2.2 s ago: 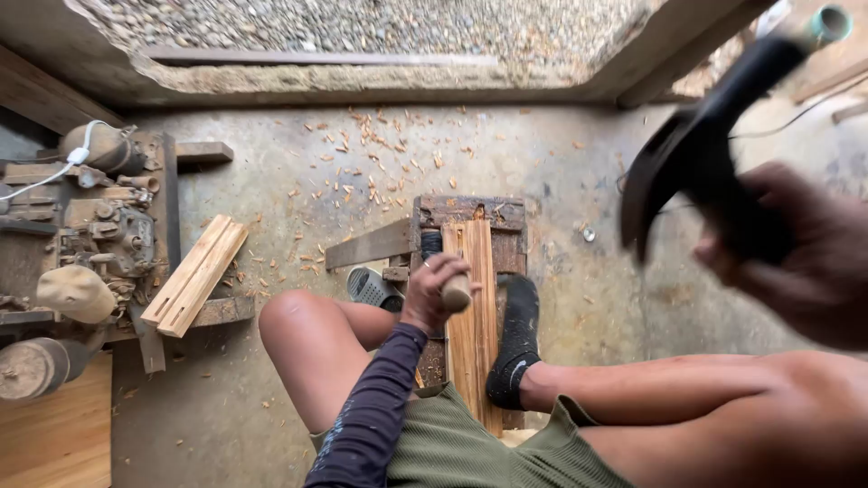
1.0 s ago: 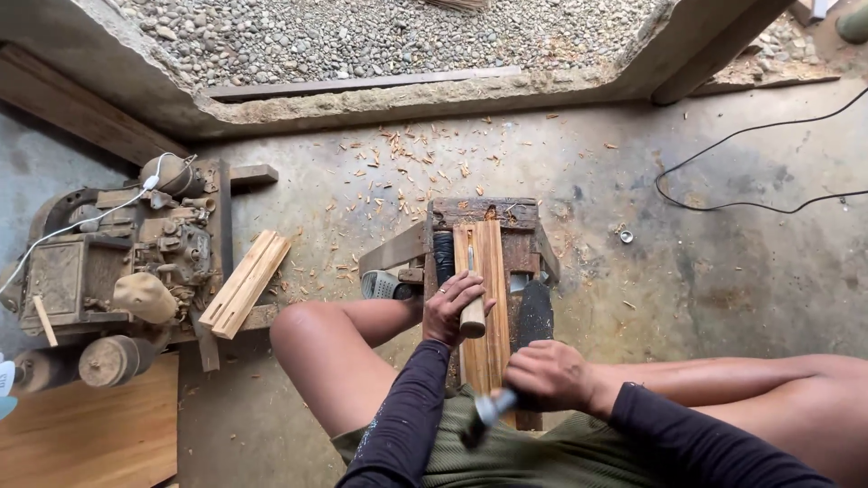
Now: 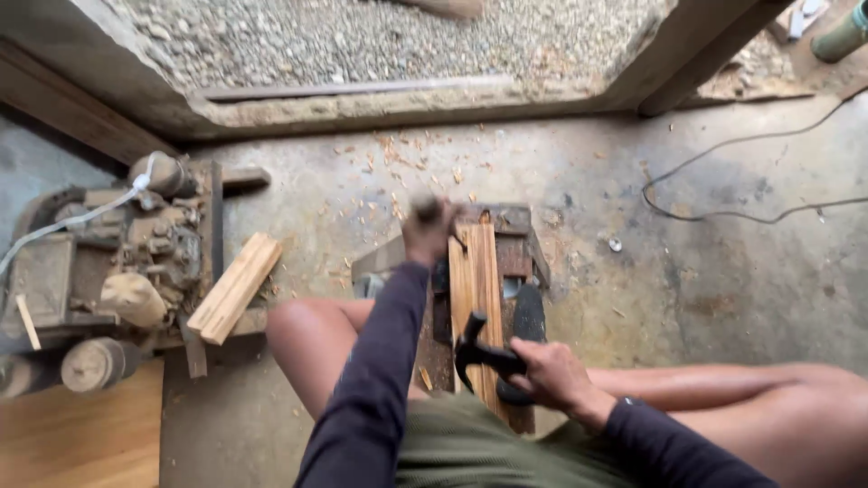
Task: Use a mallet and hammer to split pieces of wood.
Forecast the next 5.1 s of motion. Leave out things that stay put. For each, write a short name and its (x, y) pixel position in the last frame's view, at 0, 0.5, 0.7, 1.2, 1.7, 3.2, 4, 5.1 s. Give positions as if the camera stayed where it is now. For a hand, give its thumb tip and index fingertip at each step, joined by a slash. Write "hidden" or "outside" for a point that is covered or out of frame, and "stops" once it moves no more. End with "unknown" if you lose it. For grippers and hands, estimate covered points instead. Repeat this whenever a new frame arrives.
claw hammer: (488, 357) (499, 400) (485, 380) (490, 355) (511, 407) (497, 359) (508, 341) (556, 315)
chisel with plain wooden handle: (434, 220) (472, 314) (474, 314) (476, 311) (476, 313) (474, 313) (424, 207) (454, 187)
left hand: (451, 203)/(449, 204) (479, 315)/(487, 307) (479, 311)/(486, 304) (479, 311)/(488, 304) (481, 310)/(489, 302) (480, 316)/(487, 309) (443, 194)/(436, 206) (481, 189)/(466, 189)
right hand: (511, 377)/(518, 355) (508, 378)/(517, 369) (516, 374)/(521, 362) (520, 341)/(523, 336) (511, 375)/(510, 370) (529, 344)/(526, 338) (537, 345)/(541, 333) (539, 336)/(552, 336)

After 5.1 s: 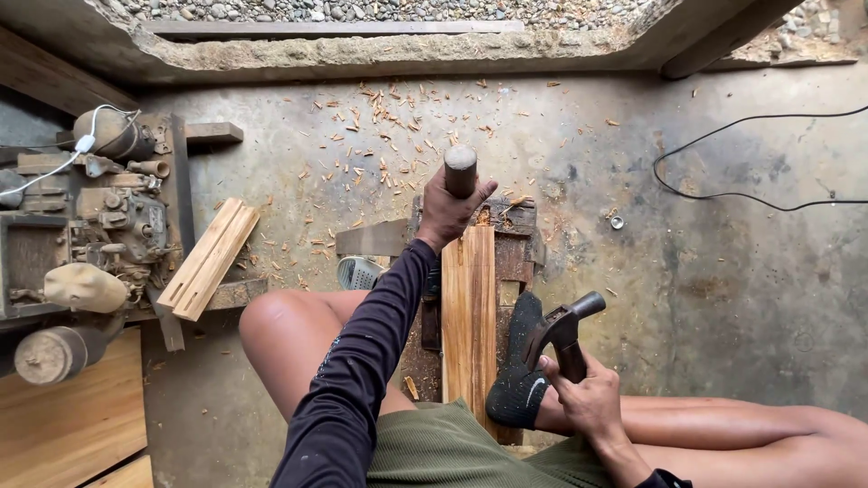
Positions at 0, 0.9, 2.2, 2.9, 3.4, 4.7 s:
claw hammer: (564, 336) (757, 297) (571, 326) (547, 328) (541, 330) (510, 241)
chisel with plain wooden handle: (460, 179) (497, 209) (464, 195) (442, 218) (458, 228) (458, 222)
left hand: (493, 185)/(474, 181) (515, 228)/(511, 205) (508, 205)/(494, 200) (481, 220)/(459, 212) (495, 229)/(469, 218) (482, 218)/(466, 196)
right hand: (544, 360)/(556, 357) (625, 333)/(610, 304) (554, 356)/(552, 369) (533, 356)/(534, 368) (526, 357)/(528, 370) (505, 293)/(530, 297)

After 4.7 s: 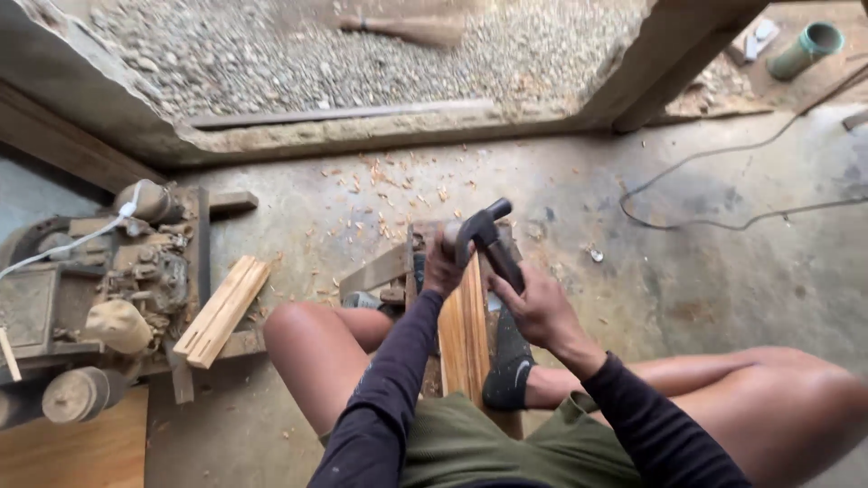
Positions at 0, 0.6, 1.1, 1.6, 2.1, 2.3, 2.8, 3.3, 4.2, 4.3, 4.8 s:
claw hammer: (491, 244) (565, 321) (575, 326) (548, 322) (551, 328) (548, 326) (543, 325) (536, 306) (482, 231) (482, 223) (492, 242)
chisel with plain wooden handle: (450, 241) (496, 226) (486, 292) stops
chisel with black wrapped handle: (418, 260) (418, 260) (418, 260) (421, 267) (432, 204) (432, 201) (427, 199) (428, 204) (447, 219) (450, 219) (446, 194)
left hand: (472, 243)/(457, 227) (516, 243)/(506, 207) (486, 332)/(506, 309) (431, 277)/(409, 271) (469, 215)/(458, 203) (488, 213)/(473, 210) (491, 217)/(478, 213) (489, 224)/(479, 219) (482, 236)/(476, 211) (482, 238)/(472, 221) (472, 207)/(462, 201)
right hand: (491, 285)/(514, 290) (556, 345)/(555, 372) (564, 345)/(560, 365) (544, 347)/(542, 367) (544, 350)/(542, 373) (540, 349)/(541, 372) (535, 349)/(537, 372) (529, 332)/(533, 349) (476, 261)/(497, 267) (480, 260)/(496, 264) (483, 285)/(495, 286)

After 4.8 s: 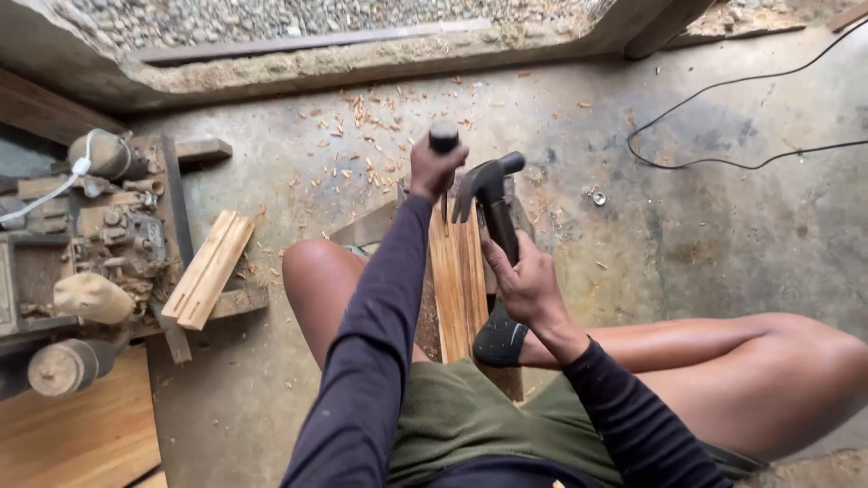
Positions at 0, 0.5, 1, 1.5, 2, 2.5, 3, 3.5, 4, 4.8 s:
claw hammer: (494, 201) (524, 251) (562, 184) (490, 193) (498, 168) (508, 181) (539, 199) (561, 228) (546, 262) (515, 202)
chisel with black wrapped handle: (443, 152) (456, 195) (457, 199) (446, 206) (455, 202) (463, 211) (462, 214) (402, 149) (422, 180) (443, 194)
left hand: (468, 156)/(458, 149) (479, 197)/(470, 191) (479, 201)/(471, 194) (471, 207)/(467, 193) (478, 214)/(469, 203) (485, 228)/(477, 213) (482, 225)/(475, 207) (426, 144)/(408, 127) (456, 178)/(437, 168) (468, 190)/(455, 178)
right hand: (484, 250)/(497, 249) (513, 289)/(512, 295) (555, 253)/(543, 248) (498, 247)/(513, 248) (501, 228)/(511, 220) (511, 246)/(525, 242) (510, 252)/(523, 249) (548, 282)/(545, 293) (542, 302)/(537, 320) (506, 260)/(505, 252)

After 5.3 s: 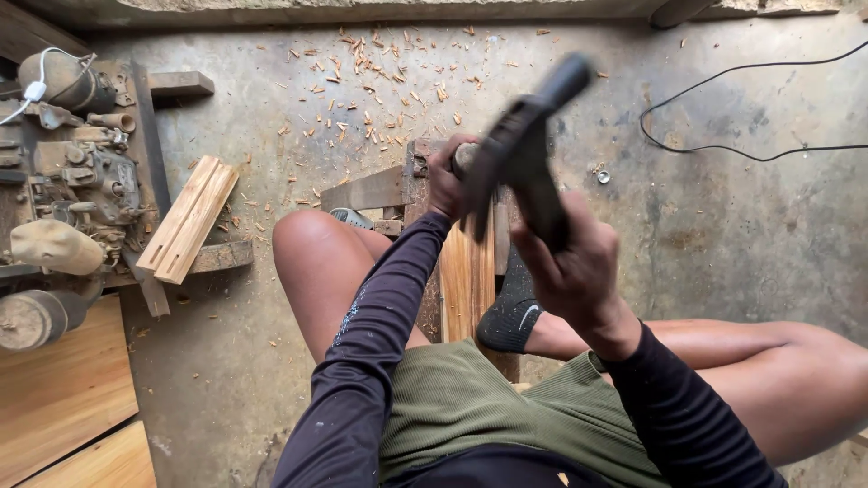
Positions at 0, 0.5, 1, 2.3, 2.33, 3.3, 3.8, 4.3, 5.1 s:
claw hammer: (526, 156) (500, 169) (545, 220) (519, 195) (510, 190) (451, 183) (506, 170) (530, 192) (493, 176)
chisel with black wrapped handle: (462, 161) (470, 162) (451, 161) (442, 179) (441, 175) (449, 184) (481, 181) (419, 159) (458, 174)
left hand: (489, 160)/(479, 141) (499, 161)/(493, 146) (480, 161)/(469, 155) (473, 173)/(462, 170) (472, 173)/(461, 169) (479, 176)/(468, 174) (506, 185)/(494, 156) (449, 152)/(438, 150) (491, 171)/(480, 148)
right hand: (508, 225)/(532, 216) (520, 217)/(544, 213) (535, 273)/(537, 282) (518, 243)/(540, 232) (514, 243)/(536, 231) (470, 230)/(507, 209) (520, 225)/(551, 218) (531, 252)/(543, 244) (513, 220)/(538, 217)

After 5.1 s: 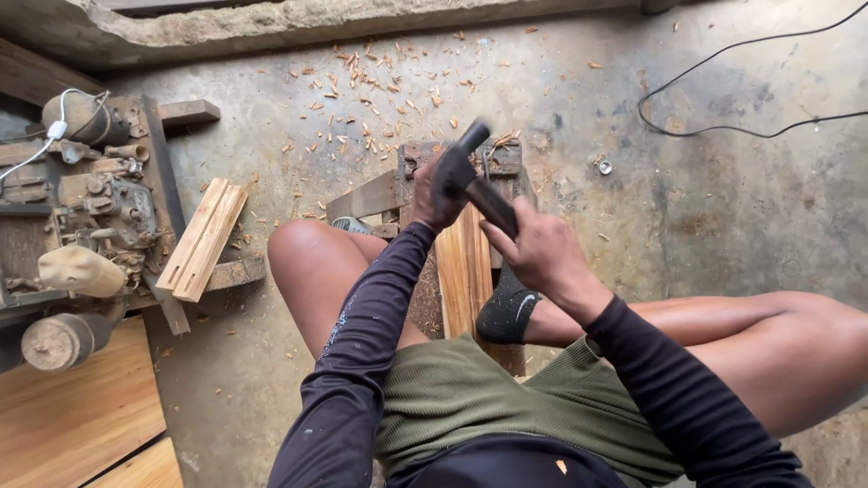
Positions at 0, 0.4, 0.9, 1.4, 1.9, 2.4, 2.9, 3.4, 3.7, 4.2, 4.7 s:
claw hammer: (472, 183) (479, 175) (596, 241) (599, 234) (624, 246) (542, 210) (563, 48) outside (483, 27) (482, 70) (531, 87)
chisel with plain wooden handle: (494, 249) (494, 249) (494, 249) (521, 221) (554, 164) (414, 102) (422, 97) (422, 108) (418, 117) (444, 167) (433, 98)
chisel with black wrapped handle: (445, 183) (446, 179) (415, 186) (415, 198) stops
left hand: (477, 178)/(465, 157) (474, 178)/(463, 159) (421, 186)/(395, 188) (493, 268)/(520, 229) (524, 197)/(540, 168) (451, 114)/(441, 115) (475, 124)/(460, 110) (470, 129)/(453, 115) (463, 139)/(450, 133) (495, 193)/(493, 185) (476, 140)/(466, 148)
right hand: (494, 223)/(518, 219) (496, 221)/(520, 213) (583, 277)/(577, 297) (588, 271)/(580, 285) (610, 278)/(599, 298) (536, 245)/(533, 267) (529, 80)/(533, 83) (493, 13)/(498, 41) (462, 38)/(491, 55) (484, 94)/(500, 116) (533, 117)/(534, 141)

